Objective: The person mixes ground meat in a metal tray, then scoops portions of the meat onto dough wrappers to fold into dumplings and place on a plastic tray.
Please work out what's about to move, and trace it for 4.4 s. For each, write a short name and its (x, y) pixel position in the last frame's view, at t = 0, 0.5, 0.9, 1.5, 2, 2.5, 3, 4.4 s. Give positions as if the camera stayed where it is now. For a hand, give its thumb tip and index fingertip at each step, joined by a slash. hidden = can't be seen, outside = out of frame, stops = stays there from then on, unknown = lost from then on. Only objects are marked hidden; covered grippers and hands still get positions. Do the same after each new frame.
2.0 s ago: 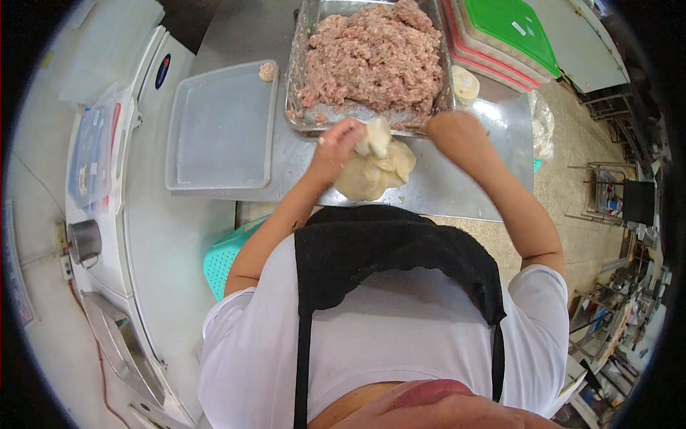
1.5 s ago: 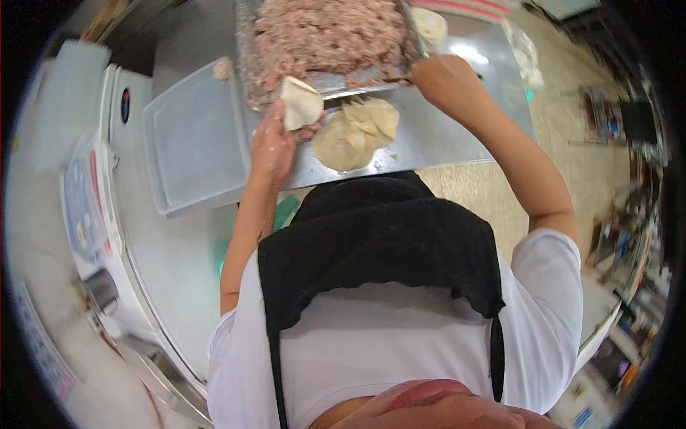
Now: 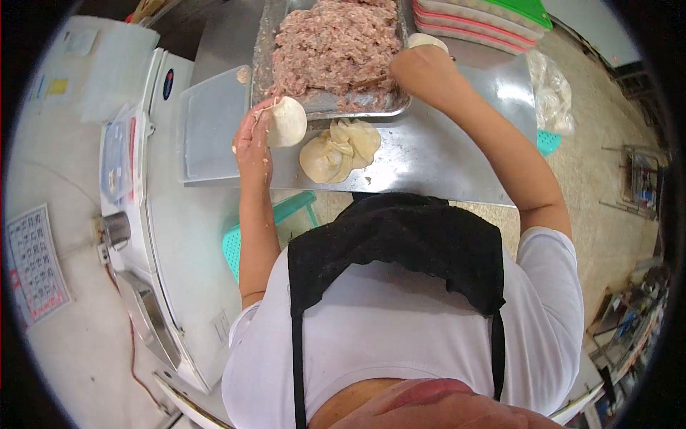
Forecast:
round dumpling wrapper: (285, 121) (250, 151) (205, 156) (222, 103) (266, 71) (283, 49) (311, 46) (307, 48)
thin meat spreader: (371, 82) (362, 110) (297, 106) (274, 82) (300, 68) (330, 42) (359, 52) (351, 32)
left hand: (268, 112)/(271, 101) (230, 146)/(236, 134) (196, 149)/(202, 136) (218, 91)/(233, 77) (235, 56)/(272, 36) (253, 40)/(278, 31) (334, 55)/(330, 35) (328, 54)/(304, 31)
right hand: (404, 75)/(407, 76) (394, 107)/(399, 109) (320, 98)/(330, 97) (290, 91)/(299, 102) (325, 74)/(333, 65) (371, 43)/(370, 42) (387, 53)/(382, 52) (386, 26)/(376, 16)

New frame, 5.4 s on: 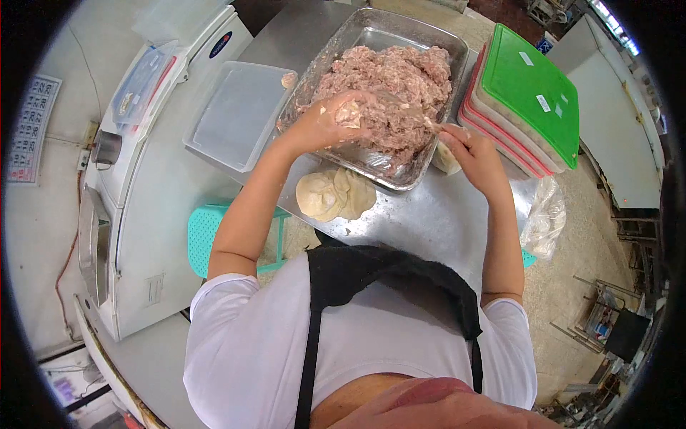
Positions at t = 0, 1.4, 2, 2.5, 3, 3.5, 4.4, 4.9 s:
round dumpling wrapper: (348, 115) (263, 88) (280, 75) stops
round dumpling wrapper: hidden hidden hidden hidden hidden (316, 171) (278, 143) (259, 115)
thin meat spreader: (416, 116) (388, 136) (383, 124) (395, 161) (389, 173) (375, 161) (395, 163) (363, 132)
left hand: (371, 133)/(366, 116) (258, 93)/(258, 77) (274, 80)/(270, 54) (322, 161)/(327, 153) (332, 188)/(338, 182) (312, 164)/(324, 161) (279, 126)/(292, 120) (251, 104)/(260, 104)
right hand: (443, 135)/(441, 128) (391, 148)/(393, 146) (380, 155)/(382, 156) (414, 171)/(417, 175) (419, 176)/(423, 182) (401, 171)/(405, 176) (406, 169)/(417, 172) (368, 133)/(387, 144)

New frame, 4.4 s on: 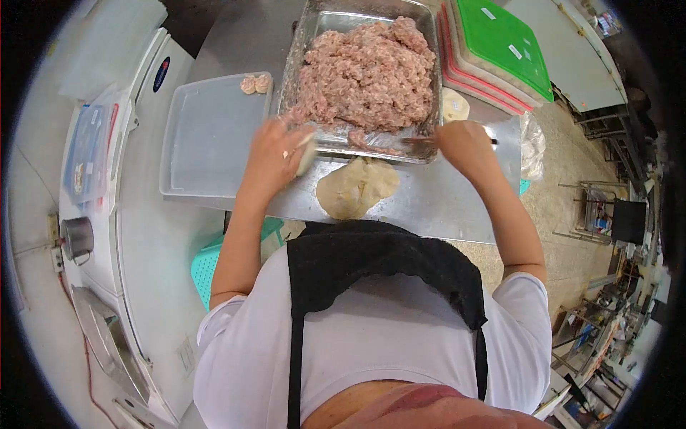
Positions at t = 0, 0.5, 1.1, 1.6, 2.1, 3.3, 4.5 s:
round dumpling wrapper: (305, 153) (262, 130) (318, 115) (340, 101) (373, 98) (377, 98) (226, 105)
thin meat spreader: (418, 139) (377, 117) (354, 98) (399, 115) (420, 112) (434, 108) (380, 105)
left hand: (304, 134)/(311, 124) (247, 120)/(254, 118) (293, 95)/(315, 92) (290, 73)/(336, 70) (341, 59)/(362, 60) (408, 120)/(383, 74) (232, 117)/(224, 96)
right hand: (432, 142)/(441, 142) (386, 117)/(403, 123) (375, 119)/(374, 127) (404, 122)/(411, 118) (450, 126)/(449, 121) (458, 112)/(454, 107) (393, 122)/(394, 115)

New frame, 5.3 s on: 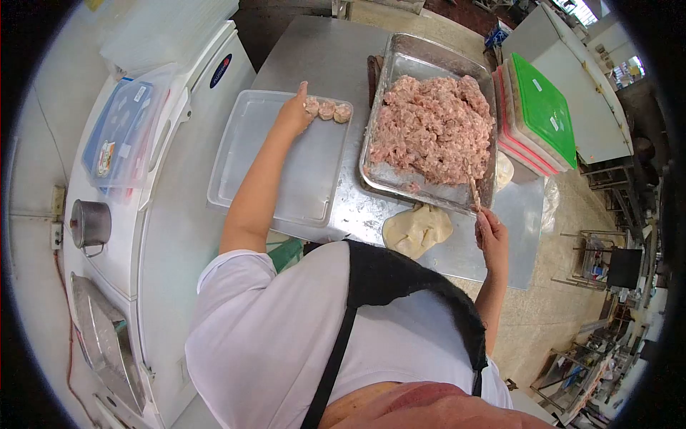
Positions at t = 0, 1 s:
thin meat spreader: (474, 191) (487, 179)
left hand: (311, 112)/(303, 78) (315, 88)/(313, 69)
right hand: (479, 212)/(473, 207) (499, 210)/(493, 208)

